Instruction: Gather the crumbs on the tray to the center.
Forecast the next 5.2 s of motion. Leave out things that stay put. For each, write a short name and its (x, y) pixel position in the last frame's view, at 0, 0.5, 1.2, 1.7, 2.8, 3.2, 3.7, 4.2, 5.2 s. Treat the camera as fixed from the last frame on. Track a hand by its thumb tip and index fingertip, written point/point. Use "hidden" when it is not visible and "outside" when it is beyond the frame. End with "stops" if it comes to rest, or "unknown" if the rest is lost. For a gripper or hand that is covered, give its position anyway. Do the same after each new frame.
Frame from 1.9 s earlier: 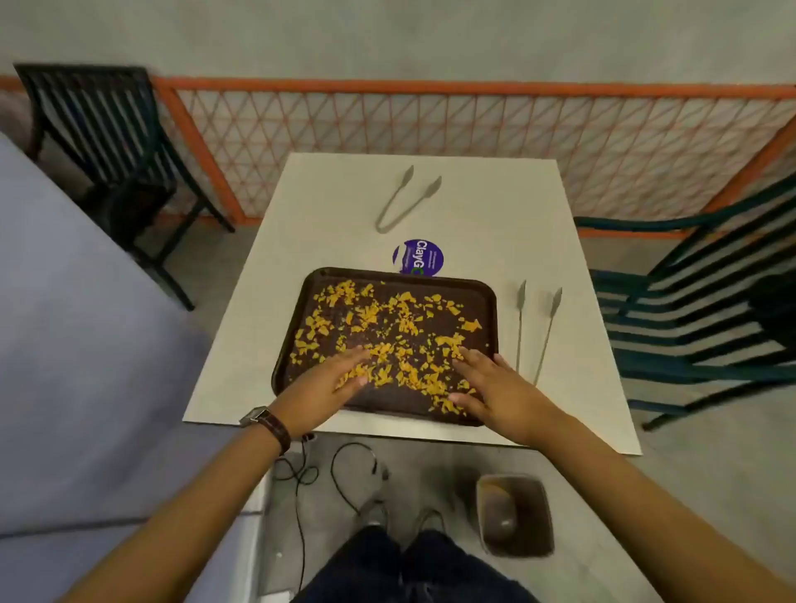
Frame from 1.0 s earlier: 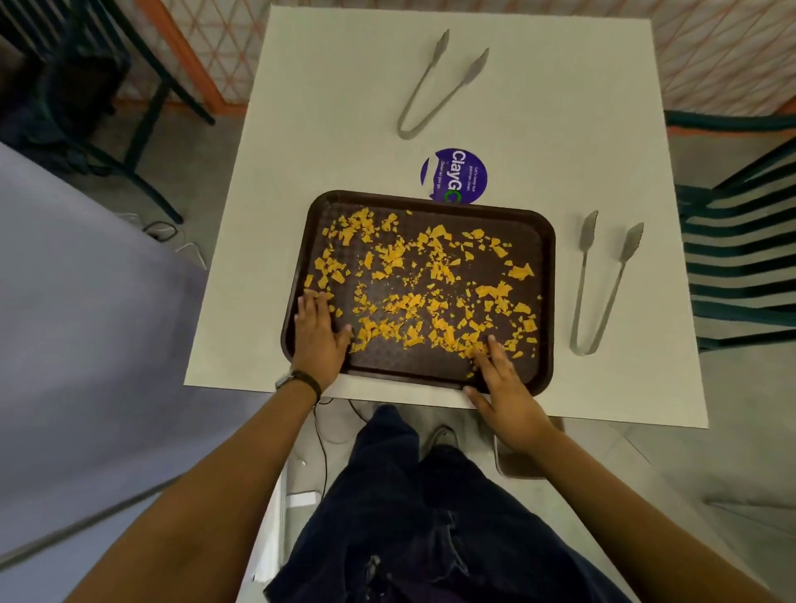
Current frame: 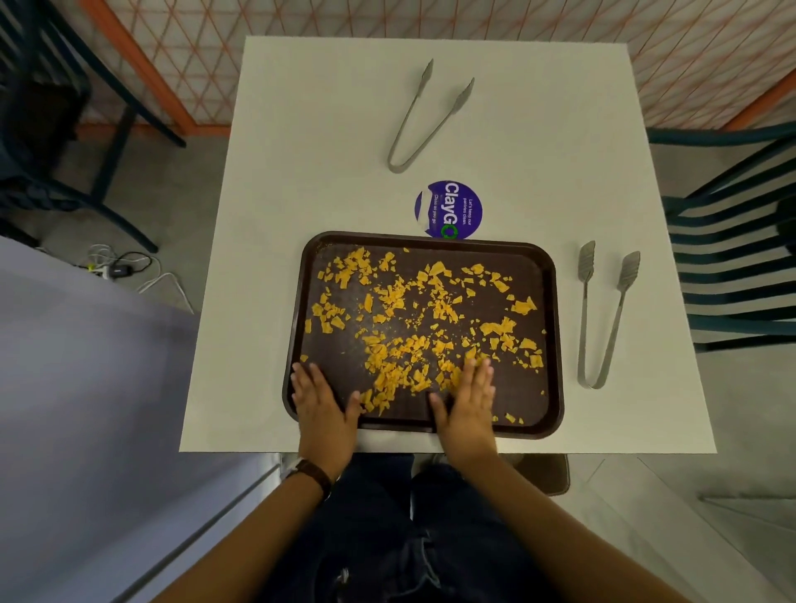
left hand: (357, 390)/(311, 363) (413, 374)/(360, 352) (360, 360)/(322, 326) (395, 377)/(377, 332) (405, 405)/(414, 411) (337, 355)/(338, 324) (374, 350)/(347, 311) (345, 343)/(324, 309) (395, 367)/(382, 325)
right hand: (432, 391)/(476, 358) (472, 401)/(515, 370) (398, 408)/(431, 364) (502, 397)/(496, 391) (460, 379)/(455, 420) (466, 361)/(458, 371) (476, 363)/(515, 338) (485, 359)/(515, 332) (485, 334)/(520, 314)

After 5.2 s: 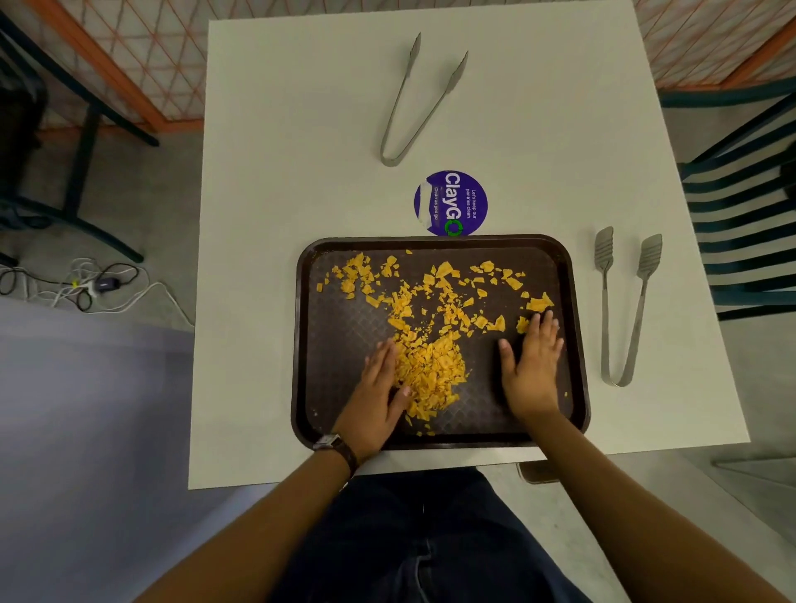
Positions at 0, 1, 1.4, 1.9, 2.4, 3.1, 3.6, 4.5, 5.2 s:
left hand: (409, 383)/(391, 338) (382, 361)/(365, 323) (381, 346)/(364, 308) (378, 344)/(360, 310) (370, 345)/(352, 310) (367, 348)/(350, 312) (348, 293)/(329, 260) (375, 291)/(356, 257) (412, 303)/(410, 265)
right hand: (502, 338)/(536, 313) (445, 331)/(465, 294) (501, 305)/(529, 281) (505, 286)/(517, 263) (455, 307)/(457, 278) (445, 283)/(450, 256) (439, 305)/(434, 278) (464, 338)/(465, 308) (477, 350)/(478, 322)

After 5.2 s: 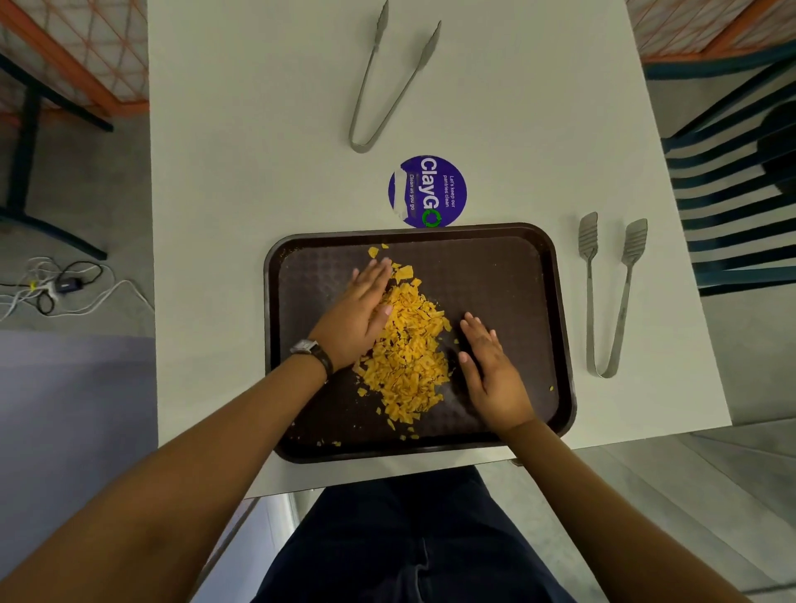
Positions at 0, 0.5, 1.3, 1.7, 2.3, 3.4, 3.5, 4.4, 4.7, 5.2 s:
brown plastic tray: (417, 338) (417, 338) (417, 338) (417, 338) (417, 338) (386, 325) (391, 321) (390, 335) stops
yellow crumbs: (404, 348) (404, 351) (395, 363) (401, 367) (416, 375) (367, 368) (367, 368) (367, 368) (373, 373) (373, 374)
left hand: (389, 302)/(386, 261) (399, 304)/(406, 266) (342, 346)/(335, 307) (372, 325)/(353, 285) (385, 344)/(369, 304) (294, 406)/(249, 375) (304, 418)/(260, 372) (333, 427)/(295, 325) (355, 438)/(310, 341) (373, 434)/(320, 326)
right hand: (459, 350)/(460, 319) (475, 364)/(477, 332) (400, 317)/(400, 283) (454, 334)/(445, 309) (510, 358)/(525, 323) (435, 364)/(442, 321) (439, 358)/(446, 315) (436, 371)/(442, 324) (433, 363)/(447, 324) (396, 433)/(416, 327)

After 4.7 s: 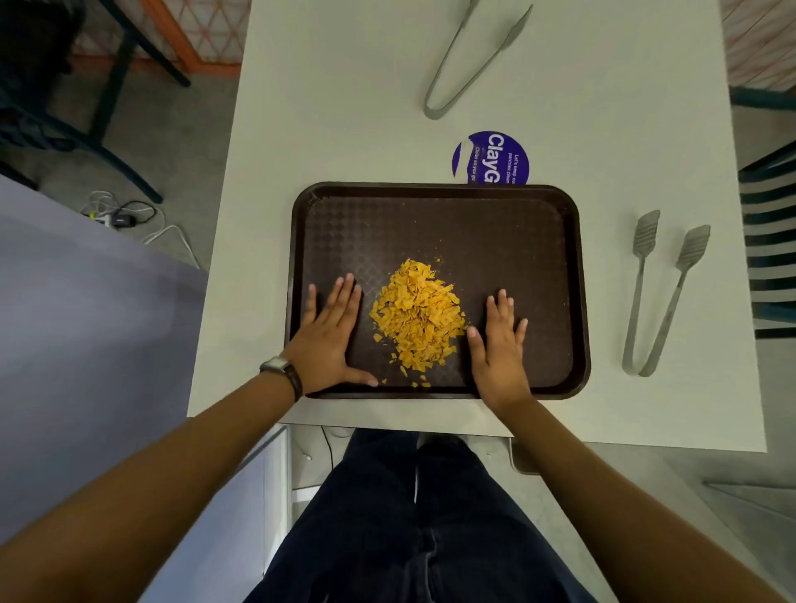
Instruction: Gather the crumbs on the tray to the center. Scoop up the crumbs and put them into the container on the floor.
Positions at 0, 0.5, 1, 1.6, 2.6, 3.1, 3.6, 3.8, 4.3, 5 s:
yellow crumbs: (417, 316) (417, 315) (419, 309) (417, 310) (426, 282) (414, 289) (432, 275) (433, 283) (502, 333) (580, 470)
left hand: (384, 381)/(357, 283) (402, 381)/(369, 270) (422, 359)/(380, 272) (408, 347)/(380, 256) (425, 284)/(420, 259) (408, 262)/(418, 254) (428, 247)/(444, 235) (428, 256)/(439, 246) (538, 337)/(553, 326) (615, 474)/(625, 478)
right hand: (471, 326)/(490, 293) (424, 385)/(461, 287) (424, 347)/(463, 277) (431, 348)/(456, 266) (416, 294)/(436, 269) (429, 267)/(416, 259) (447, 254)/(441, 249) (447, 261)/(438, 256) (553, 339)/(543, 333) (616, 481)/(605, 477)

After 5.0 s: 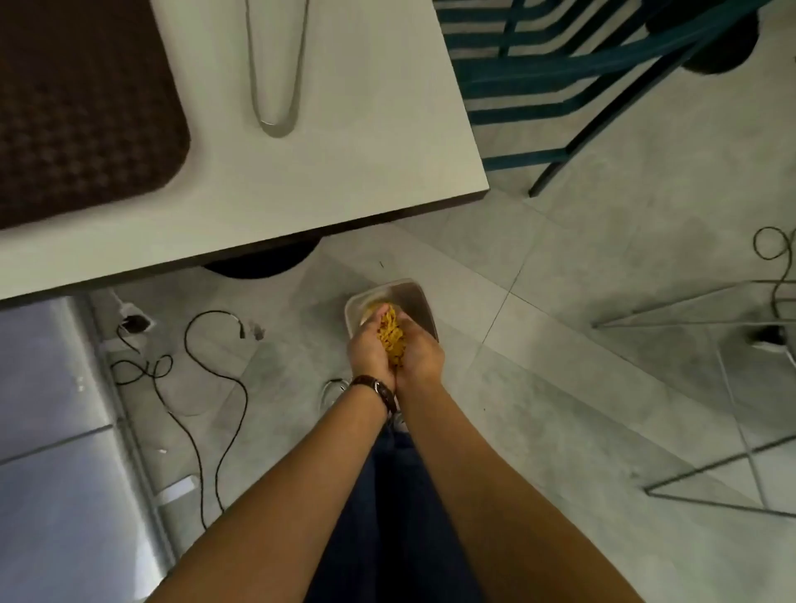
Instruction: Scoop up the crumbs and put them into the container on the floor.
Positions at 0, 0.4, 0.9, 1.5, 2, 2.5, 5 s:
yellow crumbs: (391, 334) (391, 316) outside outside outside outside outside
left hand: (387, 312)/(397, 311) (374, 302)/(387, 302) (375, 307)/(396, 289) outside outside outside outside
right hand: (392, 320)/(387, 322) (421, 314)/(405, 313) (477, 318)/(447, 316) (173, 178)/(111, 195) outside outside outside

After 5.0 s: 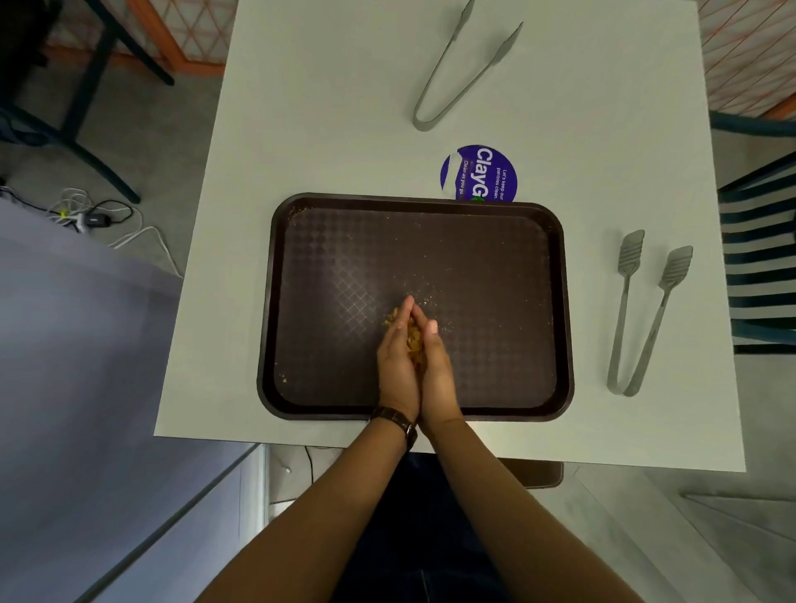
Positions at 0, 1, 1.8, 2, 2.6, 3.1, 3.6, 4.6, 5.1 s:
yellow crumbs: (413, 339) (529, 365) (631, 546) (581, 493) (408, 363) (408, 363) (408, 363) (393, 342) (400, 332)
left hand: (408, 324)/(415, 303) (512, 354)/(547, 328) (610, 537)/(632, 520) (572, 481)/(587, 475) (573, 476)/(579, 466) (646, 526)/(653, 495) (394, 338)/(415, 321) (321, 322)/(341, 304) (356, 330)/(363, 307)
right hand: (423, 321)/(407, 310) (618, 374)/(543, 338) (674, 535)/(622, 516) (608, 478)/(567, 468) (642, 492)/(602, 482) (786, 560)/(713, 542) (506, 370)/(469, 372) (380, 361)/(396, 300) (382, 375)/(420, 293)

